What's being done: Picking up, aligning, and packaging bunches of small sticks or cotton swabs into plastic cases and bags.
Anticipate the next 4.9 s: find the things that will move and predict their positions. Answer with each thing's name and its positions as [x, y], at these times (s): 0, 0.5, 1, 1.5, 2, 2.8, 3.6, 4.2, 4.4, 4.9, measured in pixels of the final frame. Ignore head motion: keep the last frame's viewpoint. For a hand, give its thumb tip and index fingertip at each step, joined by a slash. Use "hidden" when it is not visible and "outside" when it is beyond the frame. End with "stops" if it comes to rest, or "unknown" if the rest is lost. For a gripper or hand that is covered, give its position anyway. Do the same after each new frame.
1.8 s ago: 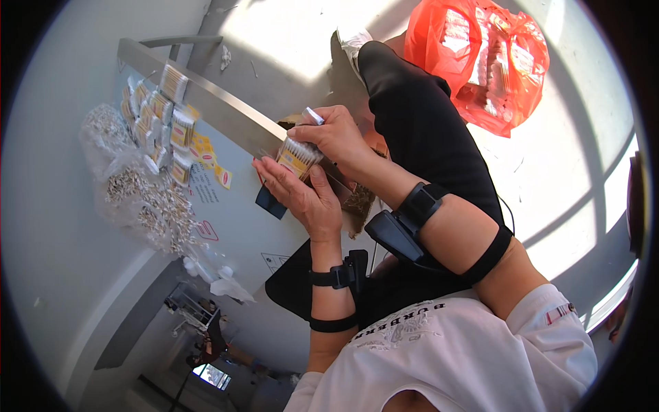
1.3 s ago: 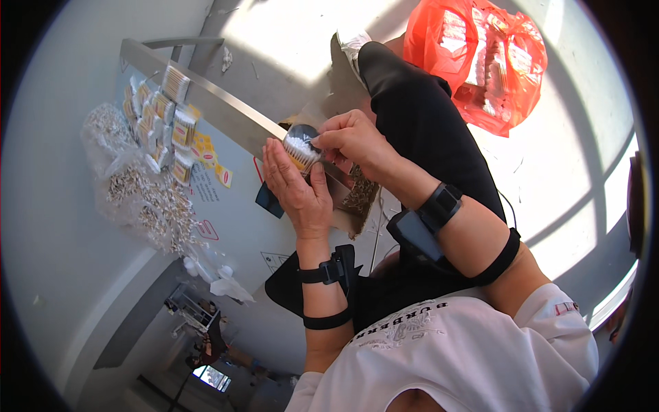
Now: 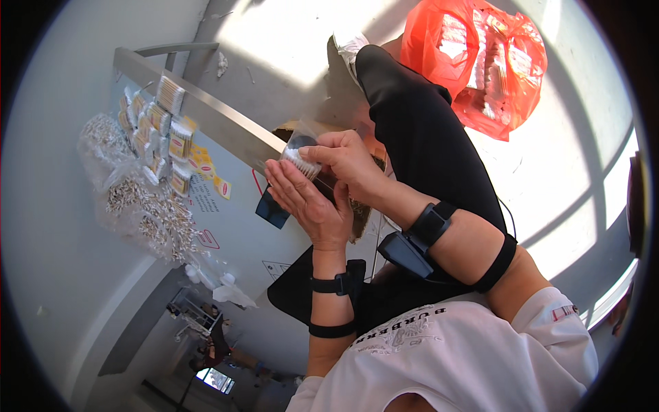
clear bag of cotton swabs with yellow label: [302, 158] [302, 159] [294, 172] [297, 171] [298, 170] [296, 170] [298, 172] [294, 177] stops
left hand: [342, 176]/[281, 159] [339, 178]/[279, 162] [287, 209]/[252, 192] [244, 210]/[227, 183] [312, 199]/[252, 174] [252, 207]/[232, 173] [255, 210]/[241, 171] [254, 215]/[243, 170] [254, 219]/[241, 171] [266, 226]/[249, 184]
right hand: [301, 155]/[308, 163] [296, 152]/[297, 154] [285, 143]/[284, 146] [290, 140]/[288, 146] [292, 137]/[291, 146] [293, 139]/[293, 149] [329, 163]/[288, 152] [318, 179]/[285, 167] [318, 184]/[283, 170] [322, 182]/[285, 167]

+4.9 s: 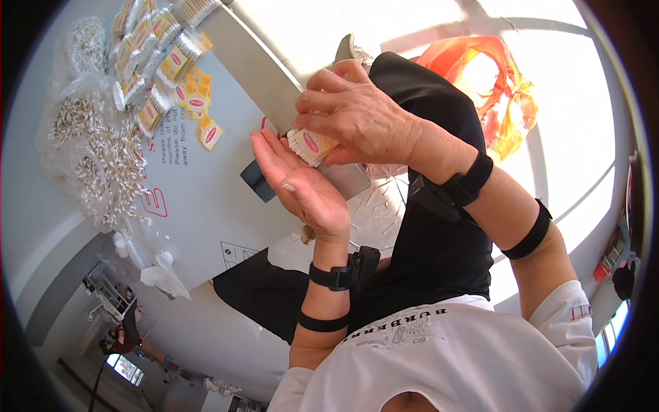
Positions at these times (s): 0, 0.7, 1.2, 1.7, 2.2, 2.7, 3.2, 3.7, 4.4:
clear bag of cotton swabs with yellow label: [313, 142] [315, 141] [321, 138] [321, 137] [315, 140] [339, 118] [341, 120] [334, 122] [334, 125]
left hand: [278, 186]/[254, 134] [294, 191]/[264, 145] [301, 178]/[266, 139] [283, 180]/[263, 138] [297, 174]/[266, 126] unknown
right hand: [332, 160]/[302, 128] [332, 159]/[304, 128] [333, 153]/[307, 127] [334, 156]/[306, 122] [325, 156]/[299, 128] [394, 82]/[337, 93] [361, 123]/[330, 100] [342, 117]/[336, 129] [341, 125]/[337, 123]

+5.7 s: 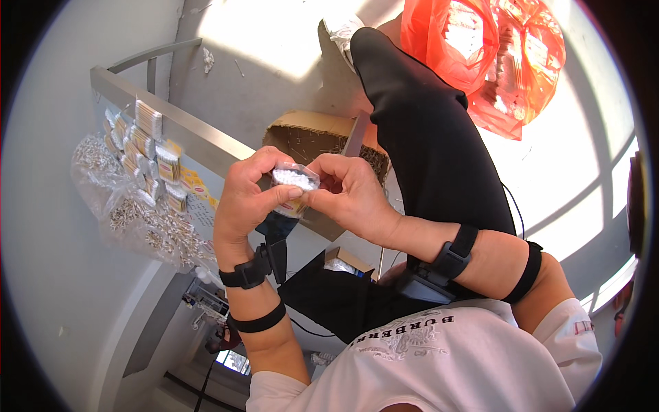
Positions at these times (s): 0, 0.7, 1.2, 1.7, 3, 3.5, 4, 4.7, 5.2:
clear bag of cotton swabs with yellow label: [293, 188] [299, 178] [293, 178] [298, 166] [321, 121] [317, 124] [293, 186] [298, 172] [298, 168]
left hand: [296, 194]/[289, 172] [334, 193]/[262, 166] [319, 207]/[261, 205] [335, 184]/[278, 177] [294, 212]/[279, 199] [294, 212]/[276, 201] [305, 214]/[270, 196] [276, 221]/[262, 182] [267, 219]/[268, 180]
right hand: [302, 194]/[308, 188] [295, 167]/[305, 173] [289, 180]/[285, 141] [283, 151]/[291, 142] [293, 125]/[275, 90] [291, 129]/[274, 90] [326, 175]/[271, 166] [326, 139]/[272, 126] [280, 127]/[280, 117]

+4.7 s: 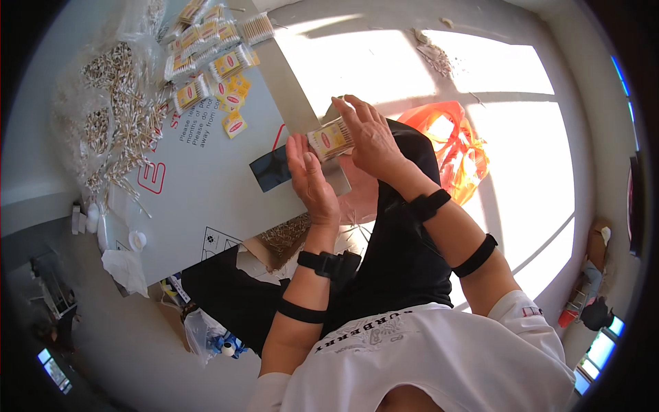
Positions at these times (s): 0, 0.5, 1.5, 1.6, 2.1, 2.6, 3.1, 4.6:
clear bag of cotton swabs with yellow label: [331, 140] [326, 141] [319, 146] [319, 146] [316, 144] [337, 136] [327, 138] [352, 213]
left hand: [305, 153]/[290, 134] [292, 151]/[285, 140] [279, 140]/[286, 138] [279, 140]/[287, 138] [285, 133]/[291, 134] [314, 138]/[292, 133] [313, 137]/[297, 131] [350, 227]/[353, 217]
right hand: [352, 137]/[338, 104] [338, 109]/[332, 108] [325, 139]/[327, 131] [325, 140]/[326, 132] [325, 141]/[329, 135] [346, 129]/[350, 97] [334, 107]/[333, 121] [310, 190]/[306, 204]

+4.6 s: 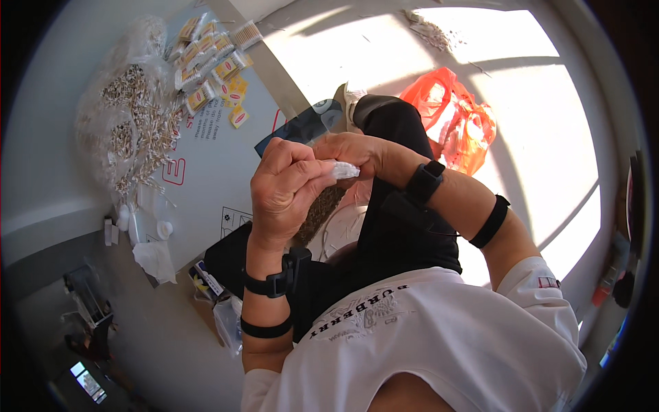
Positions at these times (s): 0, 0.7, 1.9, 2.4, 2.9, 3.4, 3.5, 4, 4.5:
clear bag of cotton swabs with yellow label: [341, 171] [306, 185] [288, 166] [287, 166] [293, 163] [295, 163] [296, 164] [289, 166] [295, 165]
left hand: [333, 178]/[330, 166] [297, 186]/[286, 189] [277, 171]/[276, 169] [280, 170]/[277, 170] [282, 167]/[279, 167] [283, 168]/[281, 165] [287, 168]/[285, 162] [278, 176]/[274, 171] [303, 168]/[294, 159]
right hand: [306, 159]/[305, 173] [312, 180]/[299, 165] [298, 162]/[301, 158] [297, 165]/[300, 160] [307, 152]/[304, 149] [299, 159]/[299, 154] stops

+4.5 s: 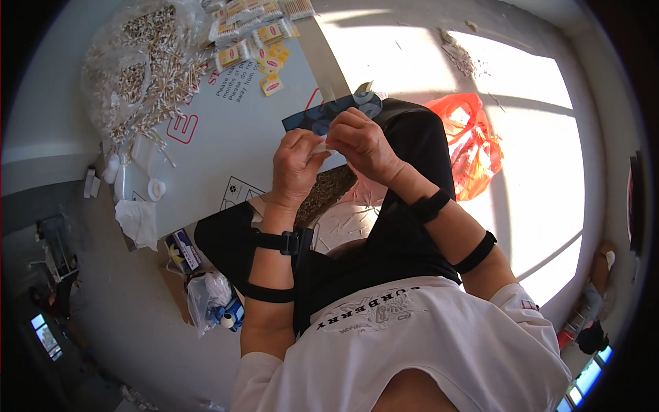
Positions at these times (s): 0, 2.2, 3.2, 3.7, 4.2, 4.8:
clear bag of cotton swabs with yellow label: [322, 149] [328, 153] [326, 153] [331, 159] [323, 134] [326, 152]
left hand: [329, 154]/[322, 143] [327, 155]/[320, 150] [318, 150]/[323, 144] [322, 154]/[325, 147] [307, 149]/[305, 148] [309, 147]/[310, 138]

